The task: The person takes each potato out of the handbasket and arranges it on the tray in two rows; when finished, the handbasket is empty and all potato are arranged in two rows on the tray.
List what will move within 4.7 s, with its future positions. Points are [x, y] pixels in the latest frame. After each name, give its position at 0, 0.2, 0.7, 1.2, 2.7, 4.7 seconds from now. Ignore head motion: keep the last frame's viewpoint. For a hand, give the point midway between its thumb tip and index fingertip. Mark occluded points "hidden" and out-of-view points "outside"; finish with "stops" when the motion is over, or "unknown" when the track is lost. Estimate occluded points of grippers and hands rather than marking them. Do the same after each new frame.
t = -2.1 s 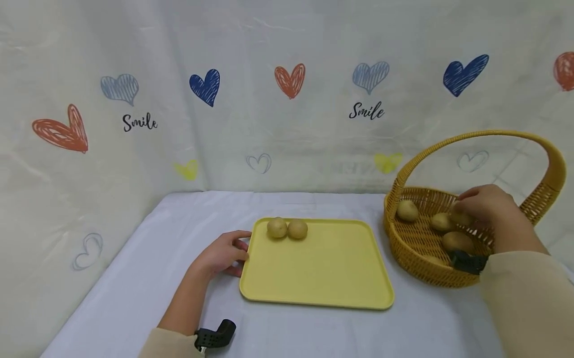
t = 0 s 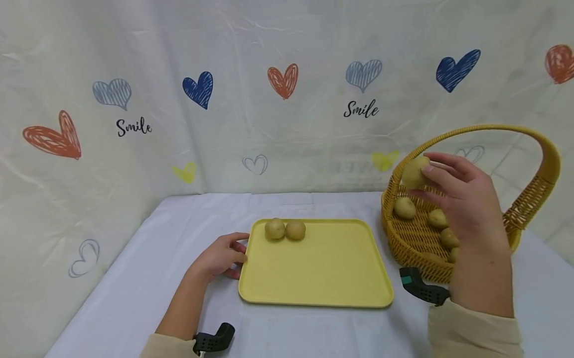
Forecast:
potato with dark blemish: [416, 173] [405, 171] [369, 178] [350, 184] [324, 219] [321, 232]
right hand: [434, 161] [421, 160] [380, 166] [361, 174] [328, 212] [324, 222]

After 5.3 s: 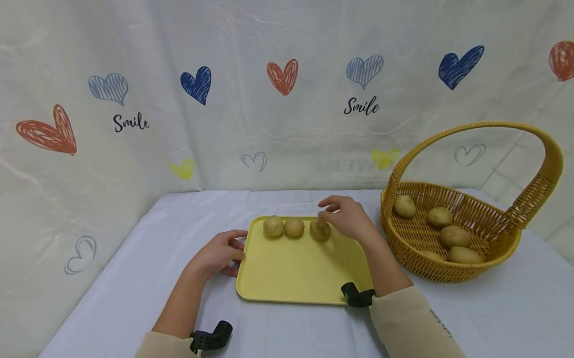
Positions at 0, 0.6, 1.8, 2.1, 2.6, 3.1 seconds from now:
right hand: [326, 211] [329, 199] [361, 178] [369, 184] [381, 188] [396, 193]

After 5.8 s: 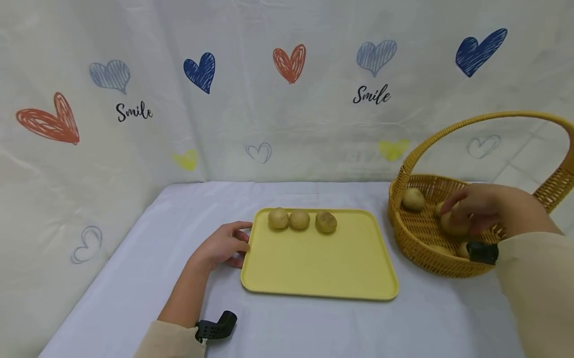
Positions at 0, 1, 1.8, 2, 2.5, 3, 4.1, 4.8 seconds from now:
brown oval potato: [455, 224] [444, 199] [423, 197] [417, 197] [404, 201] [378, 208] [352, 225] [349, 224]
right hand: [458, 218] [445, 193] [429, 190] [423, 189] [411, 193] [384, 201] [354, 222] [350, 221]

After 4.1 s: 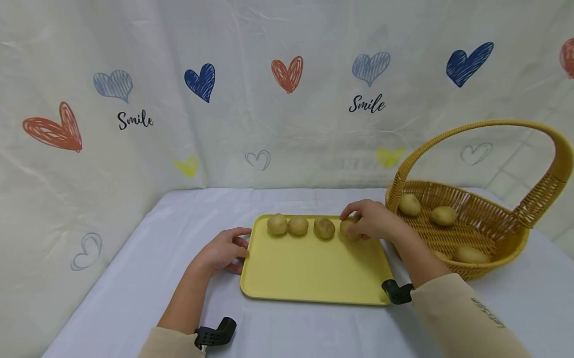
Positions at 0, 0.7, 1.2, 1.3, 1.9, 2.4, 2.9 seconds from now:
right hand: [351, 227] [347, 226] [347, 227] [347, 226] [351, 213] [364, 205] [378, 209]

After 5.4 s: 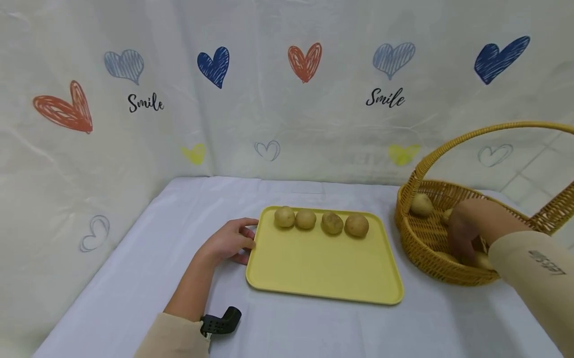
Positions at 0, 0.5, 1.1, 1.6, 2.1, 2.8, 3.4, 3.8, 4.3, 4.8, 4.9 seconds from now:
long yellowish potato: [483, 260] [480, 249] [478, 237] [474, 231] [456, 219] [421, 207] [388, 206] [362, 212] [337, 219] [314, 222] [313, 223]

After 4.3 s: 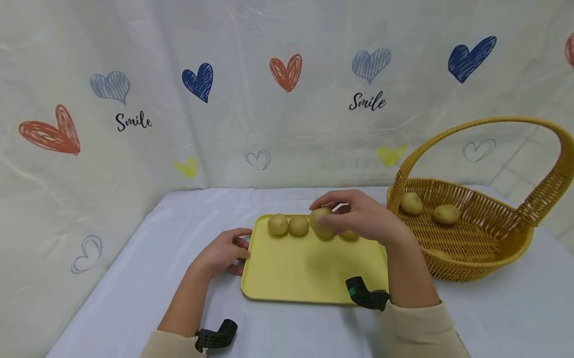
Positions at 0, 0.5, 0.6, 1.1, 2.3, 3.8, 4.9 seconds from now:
long yellowish potato: [324, 222] [302, 226] [302, 228] [285, 239] [280, 260] stops
right hand: [322, 218] [304, 225] [301, 226] [284, 238] [279, 259] [277, 260] [281, 235]

